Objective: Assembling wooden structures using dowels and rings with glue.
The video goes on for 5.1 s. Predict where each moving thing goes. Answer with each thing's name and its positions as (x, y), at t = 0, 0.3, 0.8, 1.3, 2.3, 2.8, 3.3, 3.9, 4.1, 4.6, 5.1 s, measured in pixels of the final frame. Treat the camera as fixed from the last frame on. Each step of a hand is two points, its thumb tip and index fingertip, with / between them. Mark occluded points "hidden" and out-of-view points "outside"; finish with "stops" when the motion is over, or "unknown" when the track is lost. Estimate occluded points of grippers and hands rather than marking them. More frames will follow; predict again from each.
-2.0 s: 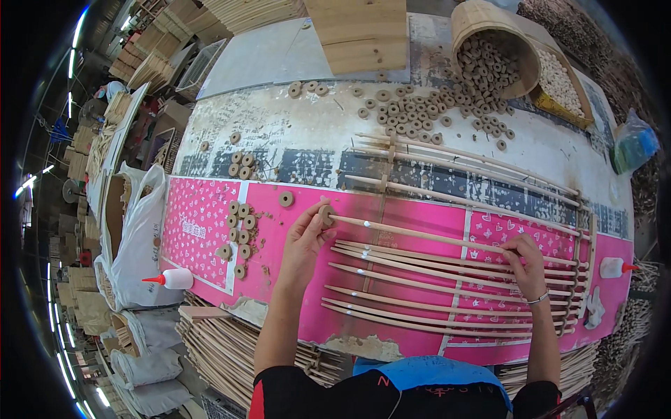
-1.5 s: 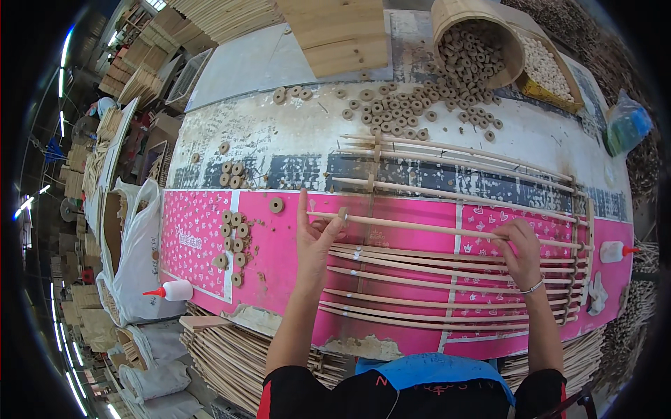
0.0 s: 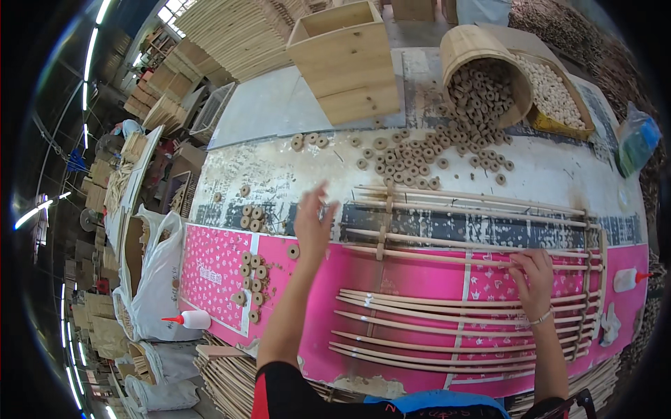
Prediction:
long wooden dowel: (459, 304) (459, 304) (459, 304) (459, 304) (446, 296) (449, 292) (467, 287) (467, 276) (469, 276) (459, 270) (462, 268)
brown ring: (297, 141) (300, 143) (304, 146) (308, 149) (322, 282) (345, 282) (362, 275) (360, 272) (374, 271) stops
left hand: (339, 207)/(325, 184) (304, 150)/(296, 129) (296, 140)/(296, 132) (319, 154)/(312, 144) (320, 281)/(322, 271) (341, 279)/(325, 255) (359, 275)/(314, 248) (347, 277)/(327, 249) (367, 281)/(367, 257) (345, 265)/(337, 245) (304, 255)/(297, 241)
right hand: (513, 270)/(516, 259) (532, 278)/(533, 268) (544, 279)/(545, 269) (539, 283)/(537, 275) (502, 298)/(502, 295) (498, 300)/(498, 292) (493, 294)/(496, 285) (487, 283)/(490, 276) (493, 284)/(497, 278) (502, 281)/(505, 273) (499, 310)/(503, 303)

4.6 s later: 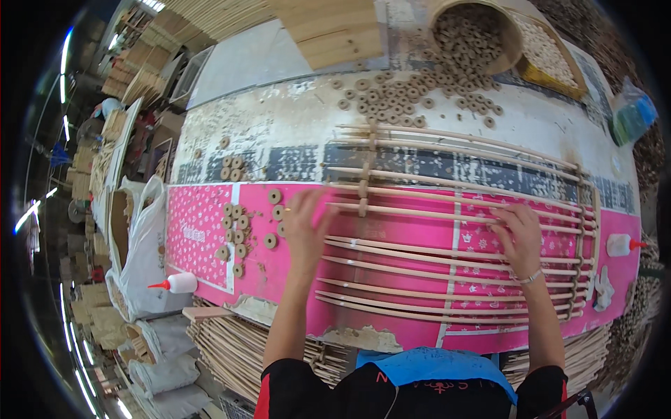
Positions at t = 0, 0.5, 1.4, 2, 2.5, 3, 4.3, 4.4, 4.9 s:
long wooden dowel: (446, 252) (446, 251) (444, 239) (448, 237) (451, 236) (456, 235) (450, 230) stops
brown ring: (275, 196) (279, 194) (313, 222) (348, 227) (355, 226) (360, 225) stops
brown ring: (279, 213) (279, 213) (279, 213) (279, 213) (279, 213) (279, 213) (310, 225) (310, 226) (335, 235)
left hand: (331, 208)/(323, 187) (289, 201)/(282, 187) (308, 223)/(314, 210) (347, 228)/(305, 194) (352, 229)/(311, 195) (356, 236)/(356, 214) (304, 225)/(310, 214) (304, 226)/(311, 216) (331, 236)/(297, 206)
right hand: (496, 228)/(498, 220) (493, 260)/(496, 252) (499, 251)/(501, 244) (496, 247)/(500, 239) (494, 243)/(498, 239) (491, 242)/(496, 235) (497, 264)/(500, 258) (497, 264)/(499, 257) (491, 263)/(493, 256)

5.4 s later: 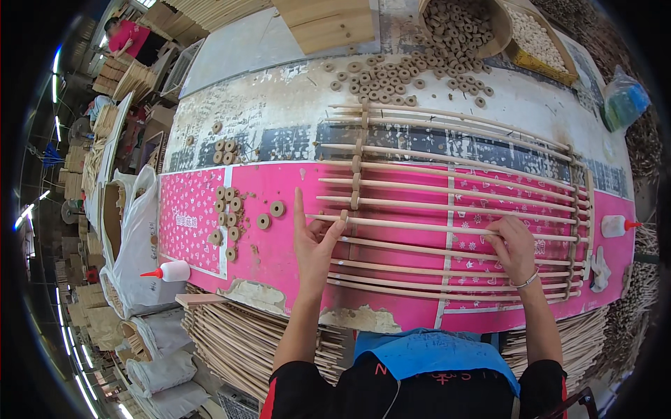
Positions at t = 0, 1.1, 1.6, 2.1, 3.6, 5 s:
long wooden dowel: (439, 251) (439, 251) (435, 247) (434, 246) (454, 244) (442, 239)
brown ring: (277, 208) hidden (286, 213) (310, 226) (344, 236) (350, 237)
brown ring: (263, 221) (263, 221) (263, 221) (263, 221) (263, 221) (285, 231)
left hand: (342, 220)/(298, 191) (308, 215)/(296, 196) (289, 220)/(287, 204) (307, 227)/(301, 208) (338, 243)/(308, 211) (281, 233)/(282, 220)
right hand: (488, 237)/(492, 229) (487, 233)/(492, 225) (475, 259)/(478, 250) (476, 256)/(479, 248) (468, 249)/(471, 243) (474, 274)/(476, 267)

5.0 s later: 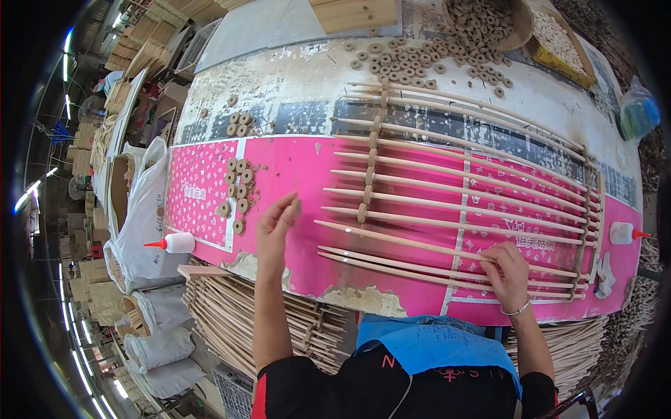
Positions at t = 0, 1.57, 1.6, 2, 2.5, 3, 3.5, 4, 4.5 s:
long wooden dowel: (441, 272) (441, 272) (441, 272) (441, 272) (444, 269) (444, 259) (442, 251) (447, 257) (449, 260)
brown ring: (295, 206) (354, 232) (354, 232) (353, 231) (359, 231) stops
brown ring: (238, 226) (238, 226) (238, 226) (238, 226) (254, 210) (269, 193) (307, 229) (334, 239) (341, 244)
left hand: (290, 208)/(291, 196) (347, 242)/(325, 210) (349, 242)/(335, 213) (356, 244)/(352, 222) (250, 184)/(240, 171) (275, 196)/(273, 186) (299, 232)/(306, 217) (333, 245)/(295, 213) (340, 249)/(298, 215)
right hand: (483, 263)/(485, 256) (479, 254)/(485, 249) (479, 255)/(486, 249) (476, 251)/(481, 245) (477, 283)/(482, 273) (483, 276)/(487, 269) (484, 269)/(487, 263) (476, 270)/(482, 263) (471, 271)/(477, 266)

